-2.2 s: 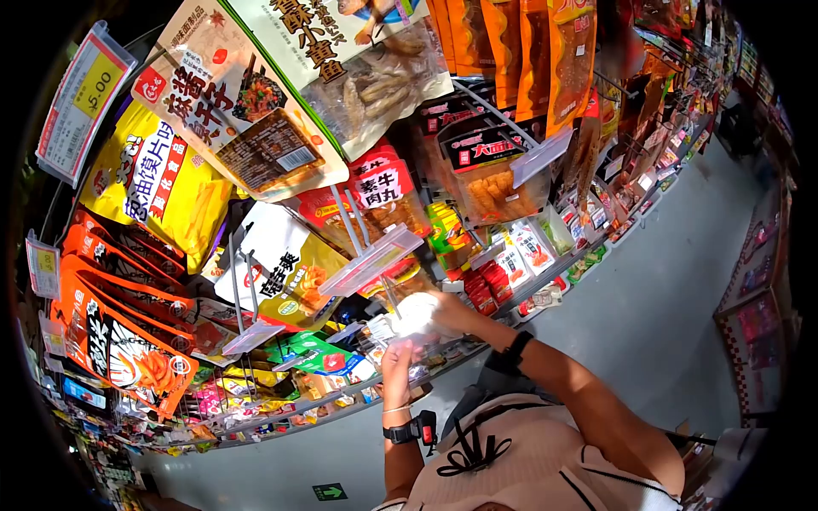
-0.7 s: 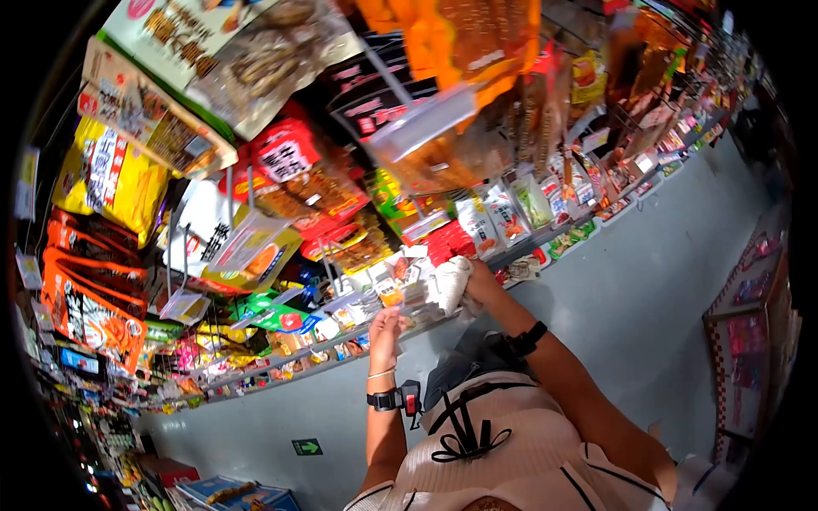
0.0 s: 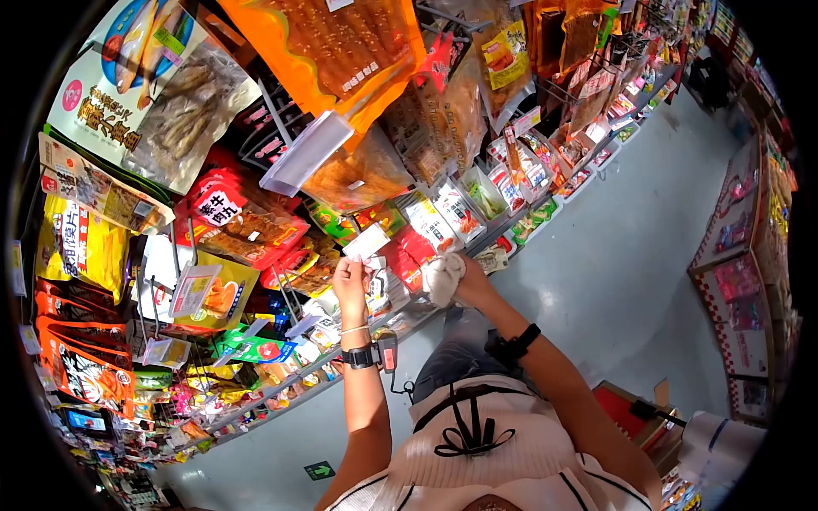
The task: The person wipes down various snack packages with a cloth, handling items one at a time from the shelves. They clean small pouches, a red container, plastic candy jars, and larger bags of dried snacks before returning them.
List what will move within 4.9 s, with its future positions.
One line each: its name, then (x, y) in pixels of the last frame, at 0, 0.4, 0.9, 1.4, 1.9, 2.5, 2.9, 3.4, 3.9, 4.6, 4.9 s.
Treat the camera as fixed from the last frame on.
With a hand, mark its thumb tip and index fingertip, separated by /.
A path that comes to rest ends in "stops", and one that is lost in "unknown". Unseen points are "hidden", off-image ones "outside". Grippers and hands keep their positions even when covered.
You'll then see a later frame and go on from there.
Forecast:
white cleaning cloth: (441, 277) (390, 269) (388, 267) (392, 264) (427, 251) (548, 145) (553, 164) (561, 89) (541, 95) (581, 93) (562, 97)
left hand: (356, 257)/(363, 262) (357, 257)/(363, 264) (358, 260)/(364, 261) (360, 256)/(352, 242) (352, 268)/(333, 258) (504, 210)/(505, 209) (517, 162)/(517, 157) (559, 152)/(562, 156) (596, 120)/(596, 121) (608, 139)/(607, 138) (597, 147)/(598, 149)
right hand: (436, 279)/(439, 258) (407, 262)/(373, 223) (402, 257)/(371, 220) (409, 255)/(378, 219) (441, 250)/(426, 201) (543, 153)/(559, 131) (555, 162)/(560, 144) (569, 92)/(573, 81) (545, 91)/(538, 88) (583, 90)/(572, 88) (561, 90)/(550, 90)

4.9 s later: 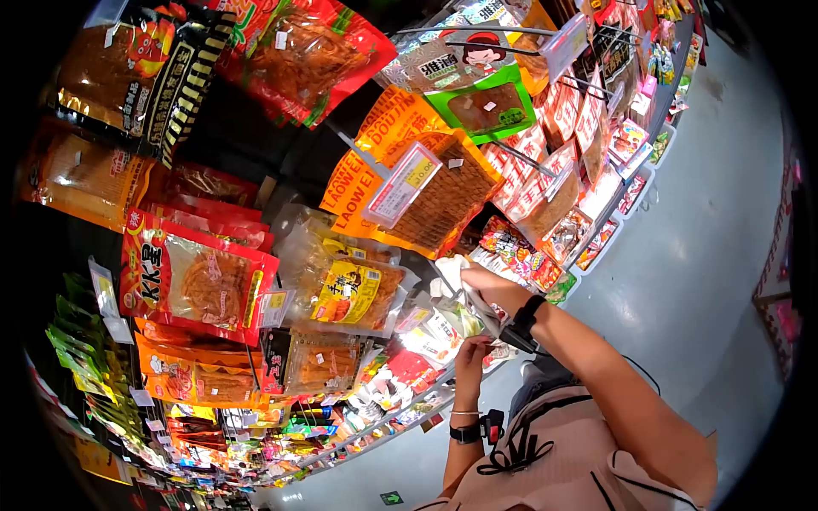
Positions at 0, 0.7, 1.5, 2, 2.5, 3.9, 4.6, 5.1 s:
white cleaning cloth: (451, 275) (440, 258) (447, 266) (446, 266) (444, 266) (441, 274) (450, 269) (456, 266)
left hand: (483, 342)/(490, 339) (450, 338)/(452, 327) (445, 290)/(442, 279) (444, 282)/(448, 277) (444, 308)/(440, 295) (454, 304)/(451, 293) (472, 301)/(459, 290) (478, 305)/(457, 288)
right hand: (444, 272)/(438, 269) (426, 249)/(425, 245) (448, 278)/(441, 272) (443, 277)/(443, 271) (438, 273)/(442, 270) (433, 269)/(432, 268) (432, 229)/(431, 233) (433, 250)/(430, 259)

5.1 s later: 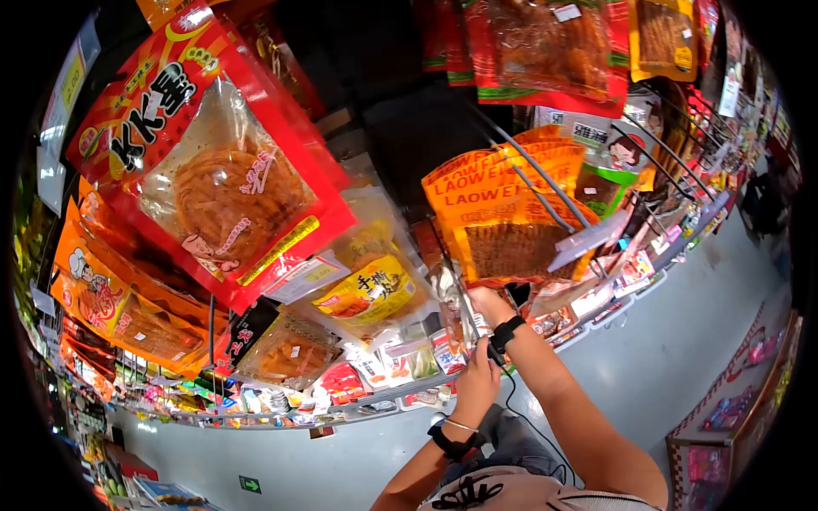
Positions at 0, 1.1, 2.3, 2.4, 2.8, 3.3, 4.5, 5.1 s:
white cleaning cloth: (470, 310) (495, 356) (468, 362) (465, 362) (464, 348) (463, 354) (490, 384) (486, 333)
left hand: (492, 361)/(483, 338) (495, 369)/(479, 339) (482, 394)/(465, 365) (483, 393)/(466, 365) (478, 379)/(466, 351) (486, 382)/(472, 364) (469, 382)/(479, 369) (461, 340)/(468, 338)
right hand: (455, 284)/(446, 292) (491, 341)/(482, 334) (483, 357)/(482, 347) (482, 356)/(480, 347) (476, 359)/(476, 345) (473, 355)/(476, 344) (493, 403)/(496, 374) (486, 328)/(486, 319)

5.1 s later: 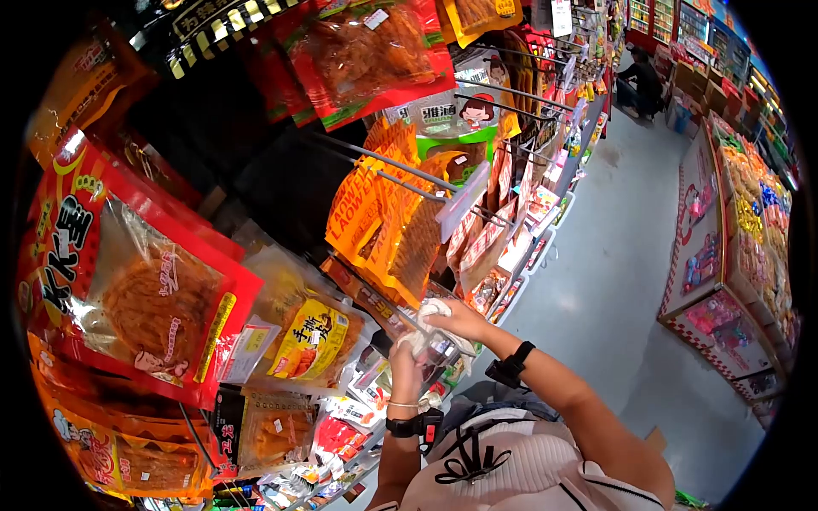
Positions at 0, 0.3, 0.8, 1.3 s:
right hand: (426, 321)/(423, 314) (420, 315)/(416, 315) (435, 320)/(428, 318) (420, 304)/(413, 305)

